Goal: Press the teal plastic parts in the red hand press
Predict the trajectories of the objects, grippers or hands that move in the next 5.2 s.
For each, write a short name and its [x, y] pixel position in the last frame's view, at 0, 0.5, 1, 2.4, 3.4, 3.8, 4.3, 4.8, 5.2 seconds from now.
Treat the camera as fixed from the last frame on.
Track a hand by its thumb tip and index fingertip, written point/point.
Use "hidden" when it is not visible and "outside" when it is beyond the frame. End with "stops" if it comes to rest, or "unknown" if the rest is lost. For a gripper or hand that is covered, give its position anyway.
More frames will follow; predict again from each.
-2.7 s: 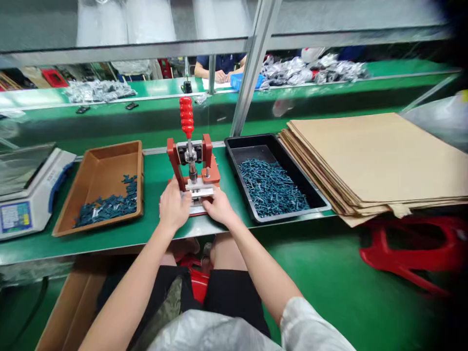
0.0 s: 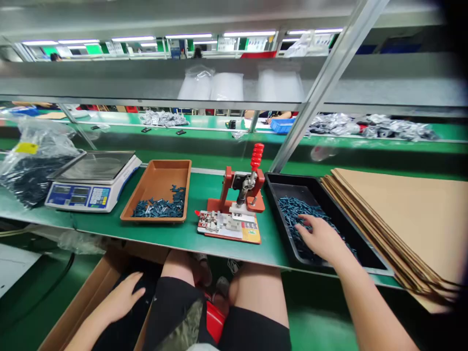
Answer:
red ribbed press lever: [257, 156] [257, 156] [257, 156] [257, 156] [257, 156] [257, 156] [257, 156] [257, 156] [265, 177]
small red toggle clamp handle: [198, 214] [198, 214] [198, 214] [198, 214] [198, 214] [198, 214] [207, 204] [217, 193] hidden
flat teal plastic part: hidden hidden [171, 181] hidden [227, 222] [227, 222] hidden hidden hidden
teal plastic pin: hidden hidden [290, 220] [248, 224] hidden hidden hidden hidden hidden
right hand: [295, 225]/[293, 220] [300, 221]/[295, 220] [291, 223]/[287, 219] [248, 226]/[246, 226] [238, 223]/[232, 217] [239, 223]/[233, 216] stops

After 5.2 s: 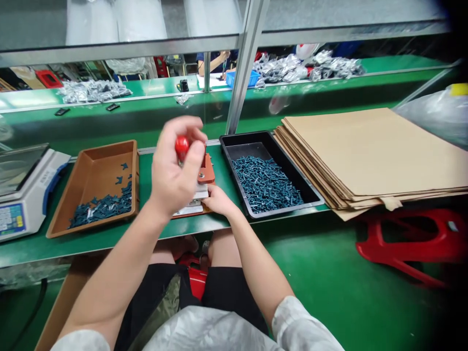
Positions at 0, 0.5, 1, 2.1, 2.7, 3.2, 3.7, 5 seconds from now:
red ribbed press lever: [182, 146] [185, 161] [175, 116] stops
flat teal plastic part: hidden hidden hidden hidden hidden [125, 171] hidden [179, 193]
teal plastic pin: hidden hidden hidden hidden hidden hidden [251, 174] [211, 196]
left hand: [203, 143]/[195, 116] [191, 163]/[196, 138] [164, 165]/[152, 149] [142, 272]/[152, 268] [120, 210]/[127, 209] [127, 170]/[128, 170] unknown
right hand: [199, 198]/[193, 190] [201, 197]/[193, 189] [201, 196]/[195, 193] [181, 258]/[170, 251] [251, 181]/[248, 179] [256, 171]/[250, 169] [248, 173]/[247, 172] [213, 199]/[210, 197]

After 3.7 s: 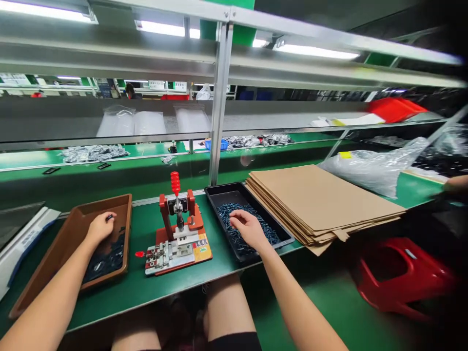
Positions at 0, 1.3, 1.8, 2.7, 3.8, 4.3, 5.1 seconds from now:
small red toggle clamp handle: [140, 254] [140, 254] [140, 254] [140, 254] [140, 254] [144, 230] hidden
teal plastic pin: [232, 219] [202, 243] [197, 244] hidden hidden hidden hidden
right hand: [230, 219]/[229, 218] [203, 246]/[201, 245] [199, 246]/[197, 246] [187, 246]/[180, 242] [188, 245]/[179, 241] [189, 246]/[180, 241] [188, 247]/[185, 241]

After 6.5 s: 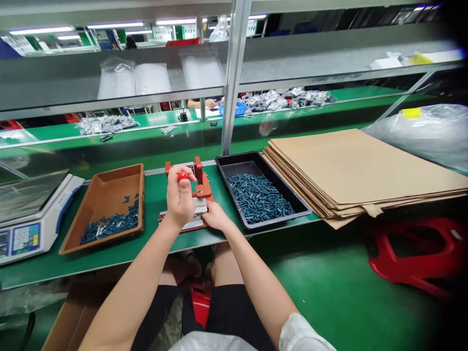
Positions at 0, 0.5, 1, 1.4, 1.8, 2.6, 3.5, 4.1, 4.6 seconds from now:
red ribbed press lever: [183, 177] [185, 178] [187, 178] [190, 177] [177, 145] [174, 152] stops
left hand: [183, 180]/[193, 176] [184, 180]/[192, 174] [184, 180]/[191, 174] [185, 176]/[191, 171] [171, 144]/[181, 148] [154, 211]/[170, 210] [169, 285]/[178, 282] [120, 311]/[119, 317] [135, 198]/[131, 200]
right hand: [203, 213]/[194, 209] [203, 213]/[194, 206] [202, 212]/[194, 205] [203, 212]/[193, 203] [201, 215]/[192, 210] [195, 217]/[190, 215] [175, 294]/[165, 293] [243, 203]/[239, 201] [243, 200]/[242, 199]

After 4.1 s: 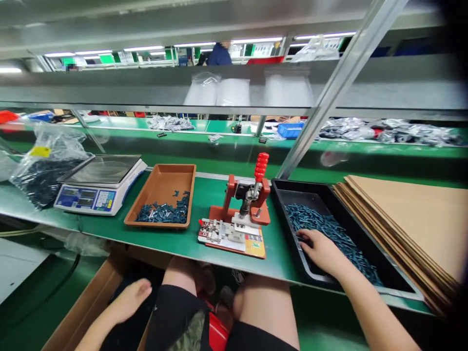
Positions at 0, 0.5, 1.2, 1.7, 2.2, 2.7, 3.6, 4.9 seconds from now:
teal plastic pin: hidden hidden [316, 228] [266, 237] [260, 236] hidden hidden hidden
left hand: [151, 290]/[148, 294] [184, 192]/[180, 192] [179, 183]/[179, 181] [231, 227]/[233, 230] [232, 228]/[233, 230] [237, 238]/[238, 230] [236, 237]/[237, 235] [237, 239]/[237, 238]
right hand: [301, 239]/[296, 234] [303, 236]/[302, 234] [319, 231]/[312, 224] [271, 238]/[264, 235] [265, 238]/[259, 236] [243, 234]/[237, 228] [240, 236]/[234, 232] [245, 235]/[238, 227]

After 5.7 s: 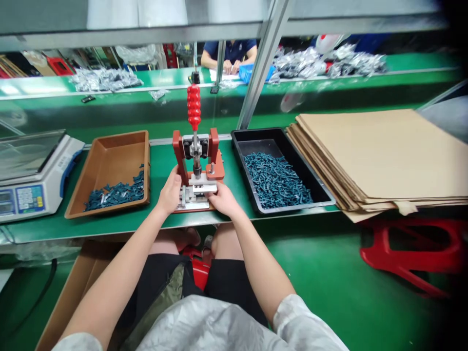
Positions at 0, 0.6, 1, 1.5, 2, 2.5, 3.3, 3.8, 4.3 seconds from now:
red ribbed press lever: [194, 106] [197, 154] [202, 158] [189, 108] stops
right hand: [206, 193]/[202, 187] [205, 194]/[200, 188] [207, 193]/[200, 187] [207, 192]/[199, 185] [201, 193]/[195, 183] [180, 258]/[170, 257] [260, 182]/[256, 181] [266, 176]/[261, 174] [268, 170]/[263, 168]

